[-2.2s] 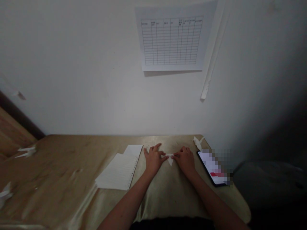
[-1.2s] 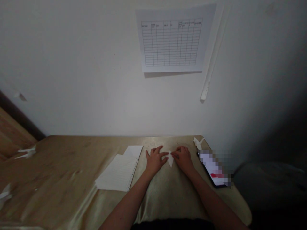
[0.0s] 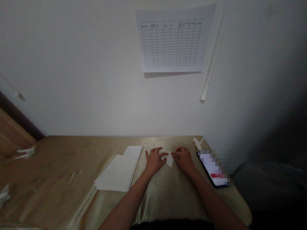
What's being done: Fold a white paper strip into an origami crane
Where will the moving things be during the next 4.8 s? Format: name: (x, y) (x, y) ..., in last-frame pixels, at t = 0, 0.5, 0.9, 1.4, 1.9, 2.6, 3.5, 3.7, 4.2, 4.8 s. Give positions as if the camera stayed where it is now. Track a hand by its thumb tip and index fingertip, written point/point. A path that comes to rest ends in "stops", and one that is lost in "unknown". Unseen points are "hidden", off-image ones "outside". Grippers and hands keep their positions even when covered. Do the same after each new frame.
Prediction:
left hand: (165, 159)/(168, 154) (166, 159)/(168, 154) (165, 160)/(168, 154) (167, 162)/(169, 158) (168, 162)/(168, 160) (167, 161)/(169, 160) (169, 164)/(169, 160) (169, 165)/(168, 160) (170, 166)/(169, 160) (171, 167)/(169, 160)
right hand: (174, 156)/(171, 154) (174, 153)/(173, 154) (176, 158)/(172, 156) (177, 162)/(173, 161) (175, 161)/(173, 161) (175, 161)/(174, 162) (173, 162)/(172, 161) stops

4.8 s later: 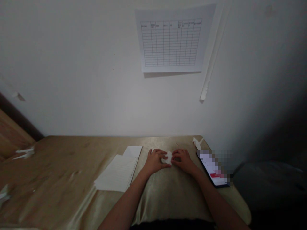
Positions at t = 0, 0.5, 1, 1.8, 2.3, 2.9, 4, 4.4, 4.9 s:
left hand: (171, 167)/(169, 160) (171, 165)/(169, 161) (172, 167)/(168, 160) (166, 160)/(168, 154) (166, 159)/(167, 156) (167, 158)/(166, 155) (168, 158)/(167, 155) (165, 158)/(167, 154) (164, 158)/(166, 153)
right hand: (172, 161)/(171, 160) (172, 165)/(171, 164) (173, 161)/(172, 161) (171, 165)/(170, 154) (173, 157)/(171, 153) (172, 156)/(170, 151) stops

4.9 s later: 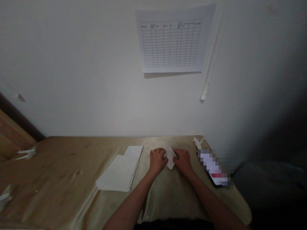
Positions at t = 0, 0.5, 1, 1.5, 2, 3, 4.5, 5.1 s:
left hand: (165, 158)/(166, 153) (165, 158)/(167, 152) (166, 159)/(166, 154) (168, 163)/(166, 154) (171, 171)/(167, 153) (170, 172)/(167, 153) (167, 152)/(167, 151) (167, 154)/(166, 153)
right hand: (175, 158)/(171, 150) (175, 160)/(171, 152) (173, 161)/(170, 152) (173, 160)/(170, 153) (173, 159)/(171, 154) (173, 158)/(173, 158) (173, 159)/(172, 159) (171, 157)/(170, 157)

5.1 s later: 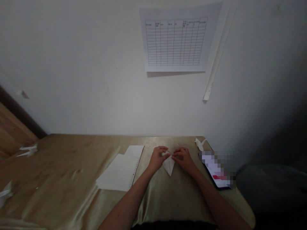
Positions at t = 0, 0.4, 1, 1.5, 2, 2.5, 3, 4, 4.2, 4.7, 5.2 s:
left hand: (169, 155)/(168, 154) (169, 152)/(168, 152) (169, 153)/(168, 152) (170, 155)/(169, 154) (169, 153)/(168, 151) (170, 156)/(169, 155) (167, 151)/(166, 152) (164, 151)/(166, 149) (163, 158)/(166, 154) (166, 161)/(166, 158) (168, 160)/(166, 159)

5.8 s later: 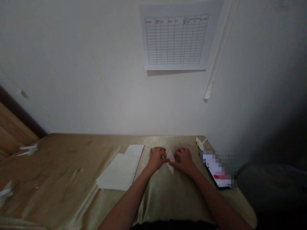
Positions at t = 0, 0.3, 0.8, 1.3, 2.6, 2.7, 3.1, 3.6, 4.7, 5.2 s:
white folded origami paper: (171, 160) (171, 160) (171, 160) (172, 160) (174, 164) (175, 164) (175, 165) (176, 164) (174, 163) (174, 162)
right hand: (169, 163)/(174, 158) (168, 165)/(173, 157) (172, 173)/(174, 159) (171, 165)/(172, 155) (172, 155)/(174, 155) (173, 155)/(174, 155) (175, 152)/(175, 153) (177, 149)/(175, 151) (174, 157)/(174, 156) (177, 161)/(176, 160)

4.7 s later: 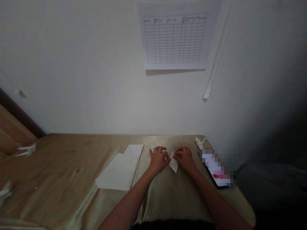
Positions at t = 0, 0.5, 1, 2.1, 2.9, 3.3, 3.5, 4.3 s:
left hand: (169, 160)/(168, 160) (169, 162)/(170, 161) (171, 165)/(172, 160) (171, 170)/(171, 159) (170, 165)/(170, 163) (171, 170)/(170, 163) (172, 173)/(170, 164) (175, 180)/(171, 162)
right hand: (174, 156)/(173, 156) (176, 161)/(175, 160) (176, 166)/(175, 162) (176, 166)/(175, 163) (176, 164)/(175, 162) (176, 167)/(174, 163) (176, 171)/(174, 163) (178, 180)/(175, 164)

